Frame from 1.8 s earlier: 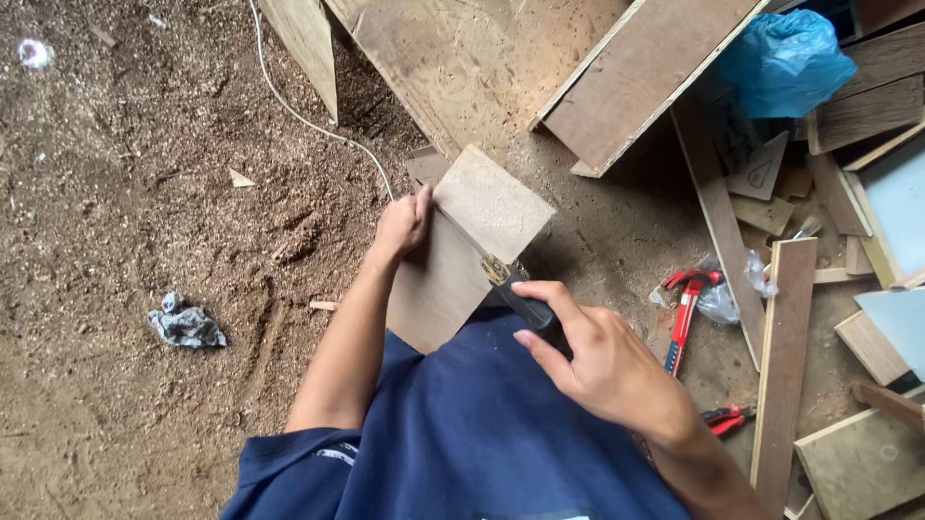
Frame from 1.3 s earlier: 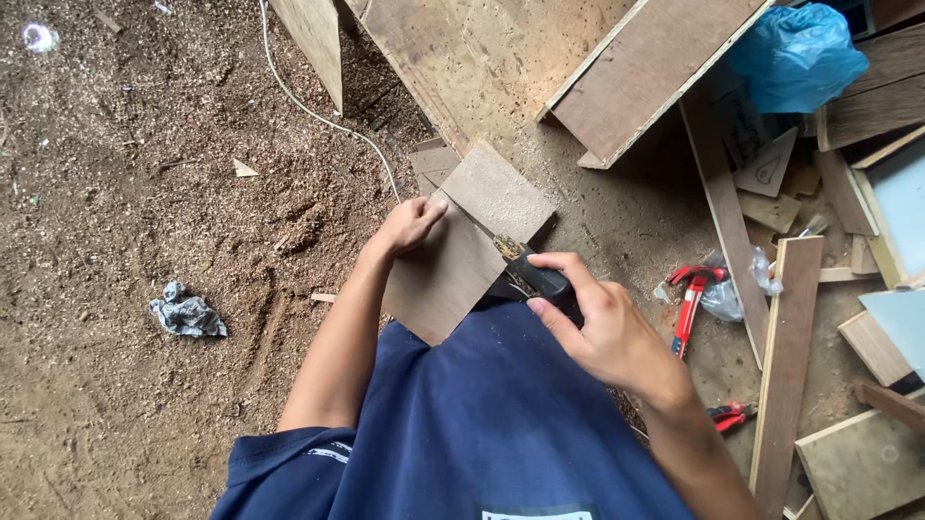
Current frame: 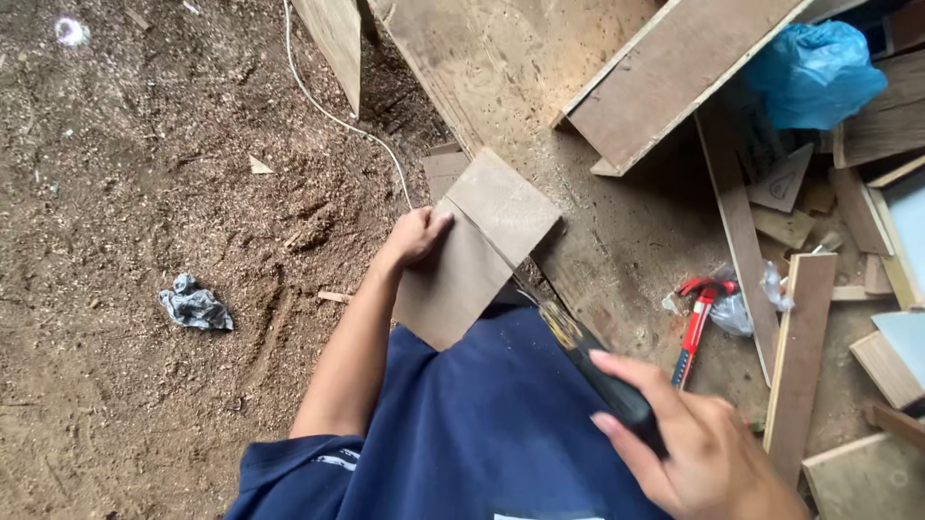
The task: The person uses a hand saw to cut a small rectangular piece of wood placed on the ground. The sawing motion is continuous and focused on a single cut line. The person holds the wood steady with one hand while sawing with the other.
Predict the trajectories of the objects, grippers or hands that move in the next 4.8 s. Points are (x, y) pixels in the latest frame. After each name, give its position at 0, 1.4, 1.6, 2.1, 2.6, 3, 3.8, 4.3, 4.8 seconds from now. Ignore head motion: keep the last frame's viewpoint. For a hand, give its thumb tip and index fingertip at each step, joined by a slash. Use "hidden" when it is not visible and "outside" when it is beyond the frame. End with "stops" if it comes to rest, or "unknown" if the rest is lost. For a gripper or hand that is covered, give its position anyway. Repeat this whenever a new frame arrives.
hand saw with black handle: (564, 329) (568, 308) (495, 251) (537, 293) (523, 267) (494, 243) (498, 237) (534, 268) (500, 245)
right hand: (596, 411)/(599, 342) (600, 374)/(606, 314) (507, 286)/(516, 246) (566, 361)/(569, 307) (549, 315)/(551, 271) (500, 278)/(508, 238) (504, 272)/(510, 234) (543, 316)/(553, 267) (512, 296)/(519, 252)

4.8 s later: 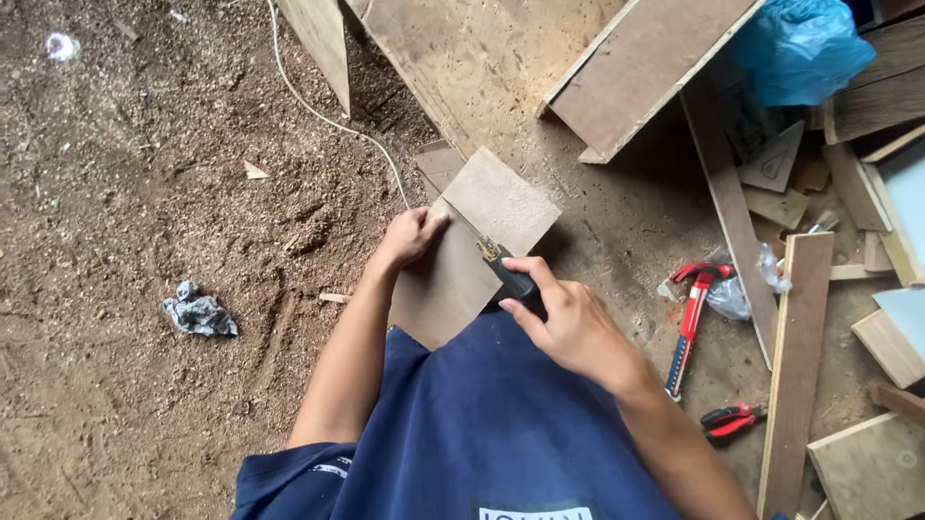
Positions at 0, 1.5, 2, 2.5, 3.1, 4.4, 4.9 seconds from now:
hand saw with black handle: (493, 256) (497, 252) (514, 269) (520, 279) (520, 274) (496, 266) (529, 292)
left hand: (443, 220)/(437, 221) (434, 214)/(422, 237) stops
right hand: (506, 306)/(512, 262) (518, 288)/(533, 279) (541, 325)/(563, 319) (545, 348)/(565, 338) (548, 321)/(563, 291) (505, 307)/(512, 274) (565, 352)/(569, 310)

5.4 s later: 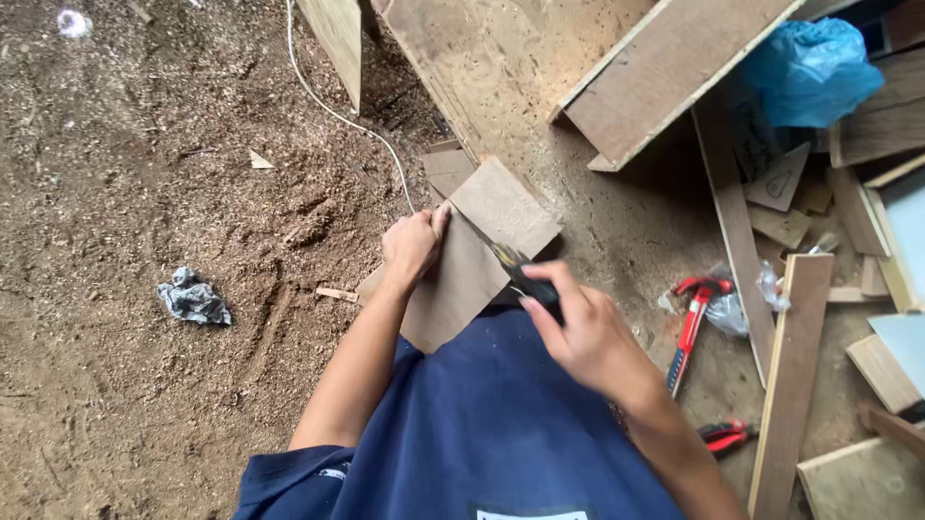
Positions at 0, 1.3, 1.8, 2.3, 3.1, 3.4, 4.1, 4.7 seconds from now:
hand saw with black handle: (510, 261) (497, 251) (475, 234) (485, 234) (501, 235) (499, 237) (509, 253) (510, 272)
small rectangular plywood piece: (467, 254) (466, 260) (464, 257) (467, 256) (479, 269) (476, 270) (478, 264) (468, 254)
left hand: (448, 206)/(437, 222) (444, 210)/(431, 230) (447, 209)/(432, 228) (460, 241)/(442, 234) (483, 259)/(458, 238) (482, 261)/(459, 237) (476, 264)/(457, 237) (460, 251)/(441, 234)
right hand: (532, 304)/(538, 274) (505, 279)/(511, 249) (474, 257)/(484, 231) (494, 263)/(520, 243) (508, 256)/(527, 259) (510, 255)/(523, 254) (523, 293)/(530, 286) (527, 335)/(546, 321)

